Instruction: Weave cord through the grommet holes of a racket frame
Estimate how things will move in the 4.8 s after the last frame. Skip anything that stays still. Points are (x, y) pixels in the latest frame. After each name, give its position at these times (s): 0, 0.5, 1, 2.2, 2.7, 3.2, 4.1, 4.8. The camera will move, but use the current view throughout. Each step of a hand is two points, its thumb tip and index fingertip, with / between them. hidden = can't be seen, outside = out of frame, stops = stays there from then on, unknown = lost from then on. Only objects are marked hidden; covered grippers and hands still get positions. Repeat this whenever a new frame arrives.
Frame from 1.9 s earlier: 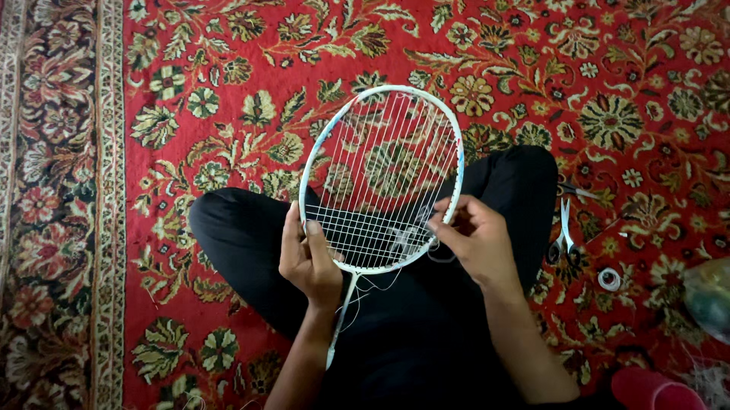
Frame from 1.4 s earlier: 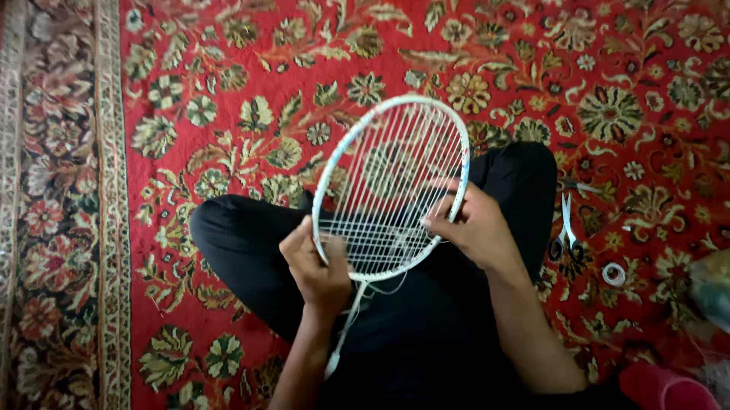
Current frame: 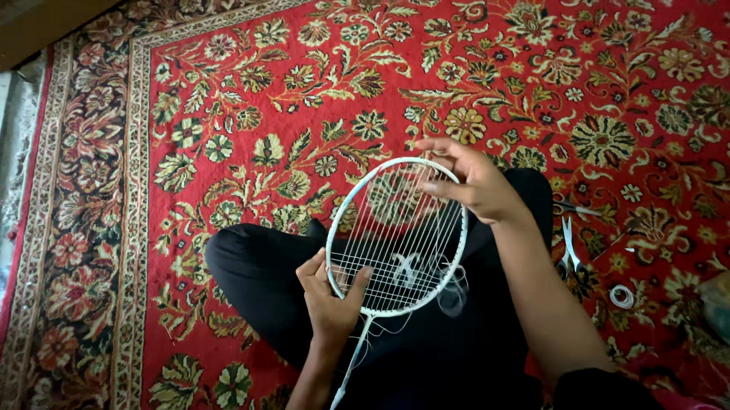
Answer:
white badminton racket: (395, 241) (394, 242) (402, 248) (402, 263) (400, 232) (405, 236) (346, 227) (330, 220)
thin white racket cord: (452, 285) (464, 280) (459, 292) (451, 301) (365, 269) (357, 251) (432, 257) (406, 254)
left hand: (368, 272)/(329, 256) (374, 275)/(336, 258) (380, 276)/(341, 259) (374, 203)/(377, 198) (354, 258)/(349, 228) (355, 269)/(354, 236) (301, 203)/(293, 186) (267, 187)/(275, 197)
right hand: (424, 185)/(416, 148) (410, 179)/(405, 148) (406, 187)/(398, 164) (384, 208)/(376, 197) (369, 295)/(365, 298) (359, 248)/(367, 251) (513, 239)/(477, 231) (400, 251)/(402, 249)

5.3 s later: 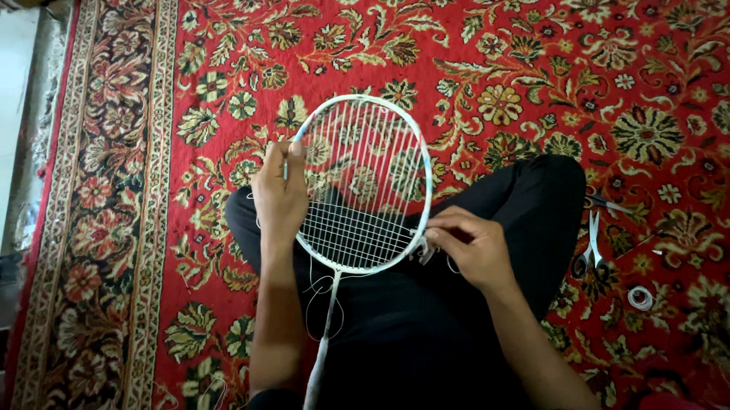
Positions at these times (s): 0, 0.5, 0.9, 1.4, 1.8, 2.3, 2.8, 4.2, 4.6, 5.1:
white badminton racket: (357, 191) (379, 199) (390, 204) (404, 216) (409, 226) (418, 232) (420, 232) (429, 238) (429, 226) (429, 220)
thin white racket cord: (427, 236) (436, 235) (445, 248) (453, 257) (455, 247) (457, 233) (455, 226) (463, 243) (466, 237) (401, 215)
left hand: (297, 148)/(305, 158) (319, 165)/(326, 163) (329, 171)/(332, 155) (353, 180)/(358, 155) (359, 192)/(360, 165) (376, 199)/(377, 173) (389, 204)/(391, 179) (417, 194)/(425, 189) (399, 234)/(394, 197) (386, 235)/(380, 203)
right hand: (424, 233)/(423, 226) (426, 233)/(435, 205) (433, 241)/(436, 200) (442, 214)/(449, 169) (454, 195)/(457, 149) (452, 183)/(454, 136) (444, 178)/(443, 143) (425, 194)/(410, 166) (425, 155)/(423, 156) (409, 215)/(404, 210)

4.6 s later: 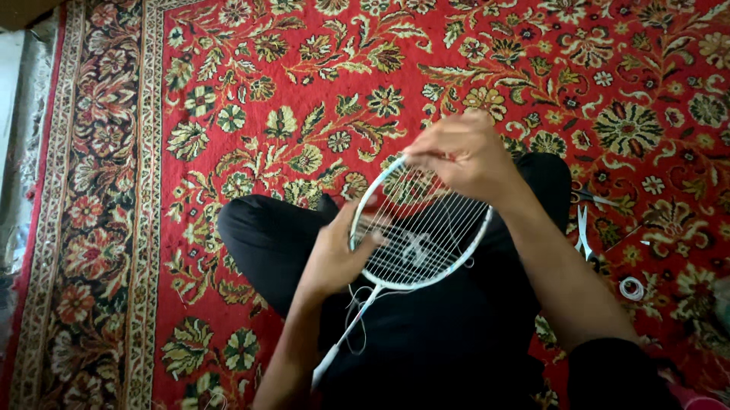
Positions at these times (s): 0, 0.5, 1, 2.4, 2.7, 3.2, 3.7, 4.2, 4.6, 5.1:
white badminton racket: (417, 228) (418, 222) (420, 222) (418, 225) (416, 226) (416, 225) (417, 225) (425, 232) (373, 225) (329, 199)
thin white racket cord: (454, 237) (389, 219) (383, 234) (373, 232) (373, 232) (375, 231) (376, 231) (373, 244) (393, 256) (407, 251)
left hand: (389, 237)/(382, 201) (376, 239)/(370, 208) (379, 241)/(375, 213) (378, 251)/(370, 222) (378, 250)/(372, 223) (380, 250)/(377, 225) (379, 251)/(379, 225) (388, 265)/(364, 219) (350, 173)/(365, 175) (261, 177)/(269, 209)
right hand: (409, 159)/(408, 160) (397, 218)/(392, 213) (390, 229)/(399, 233) (376, 225)/(392, 230) (376, 226)/(393, 233) (379, 224)/(393, 234) (379, 223)/(394, 235) (365, 243)/(376, 208) (395, 263)/(393, 270) (432, 223)/(421, 203)

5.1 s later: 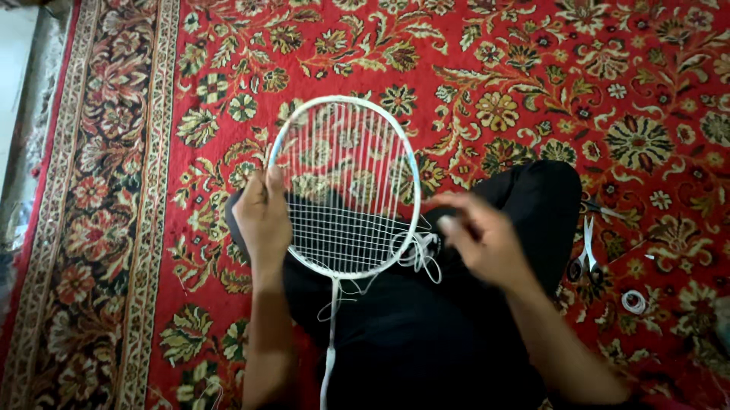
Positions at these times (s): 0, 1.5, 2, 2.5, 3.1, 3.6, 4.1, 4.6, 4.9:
white badminton racket: (343, 194) (369, 189) (387, 191) (349, 177) (255, 155) (386, 172) (391, 184) stops
thin white racket cord: (420, 251) (456, 220) (506, 181) (494, 186) (431, 173) (478, 199) (478, 233) (477, 246) (474, 257)
left hand: (278, 166)/(283, 199) (310, 163)/(312, 186) (328, 176)/(330, 196) (284, 199)/(284, 184) (289, 193)/(292, 191) (325, 191)/(321, 170) (316, 202)/(310, 181) (324, 206)/(317, 185) (320, 207)/(313, 187)
right hand: (447, 225)/(437, 203) (460, 226)/(486, 232) (584, 127)/(604, 167) (611, 164)/(585, 157) (582, 170)/(583, 171) (490, 194)/(499, 192) (486, 226)/(485, 231) (483, 234)/(483, 239) (468, 237)/(468, 233)

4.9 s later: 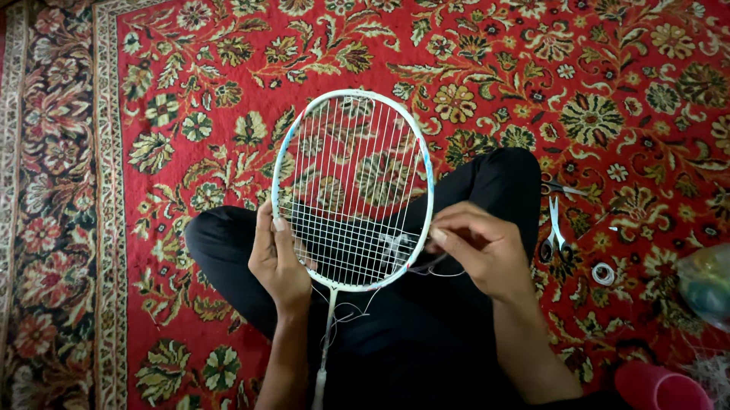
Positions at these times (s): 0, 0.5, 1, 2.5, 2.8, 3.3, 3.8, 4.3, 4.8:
white badminton racket: (351, 197) (367, 205) (375, 209) (389, 229) (394, 230) (398, 236) (400, 236) (395, 248) (406, 234)
thin white racket cord: (436, 260) (436, 264) (434, 253) (474, 276) (462, 277) (467, 288) (458, 281) (442, 289) (379, 229)
left hand: (278, 226)/(269, 206) (286, 241)/(274, 221) (348, 252)/(288, 219) (374, 267)/(326, 220) (380, 268)/(334, 223) (383, 269)/(338, 224) (385, 270)/(341, 218) (381, 197)/(381, 194) (358, 248)/(351, 219)
right hand: (428, 240)/(428, 236) (425, 239)/(434, 211) (422, 234)/(427, 200) (422, 173)/(415, 141) (418, 169)/(410, 141) (412, 170)/(402, 145) (396, 172)/(388, 160) (391, 195)/(370, 177) (381, 214)/(377, 209)

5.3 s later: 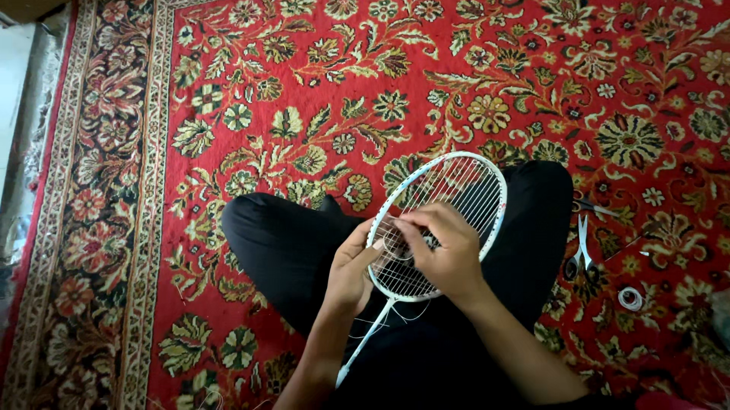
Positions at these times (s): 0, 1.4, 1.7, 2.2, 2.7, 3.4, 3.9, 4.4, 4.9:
white badminton racket: (433, 231) (406, 231) (366, 215) (336, 212) (371, 218) (374, 222) (385, 226) (403, 230) (408, 232)
thin white racket cord: (390, 223) (394, 274) (448, 250) (458, 200) (457, 201) (448, 249) (445, 247) (452, 236) (468, 238)
left hand: (379, 245)/(380, 217) (358, 186)/(373, 164) (342, 170)/(347, 180) (287, 169)/(283, 196) (320, 167)/(316, 190) (317, 167)/(314, 194) (333, 177)/(333, 192) (351, 186)/(358, 171) (396, 230)/(364, 174)
right hand: (398, 223)/(398, 219) (391, 264)/(392, 266) (481, 242)/(470, 250) (513, 187)/(539, 219) (475, 220)/(474, 208) (448, 251)/(447, 248) (442, 256)/(445, 230) (451, 234)/(456, 195) (451, 204)/(458, 153)

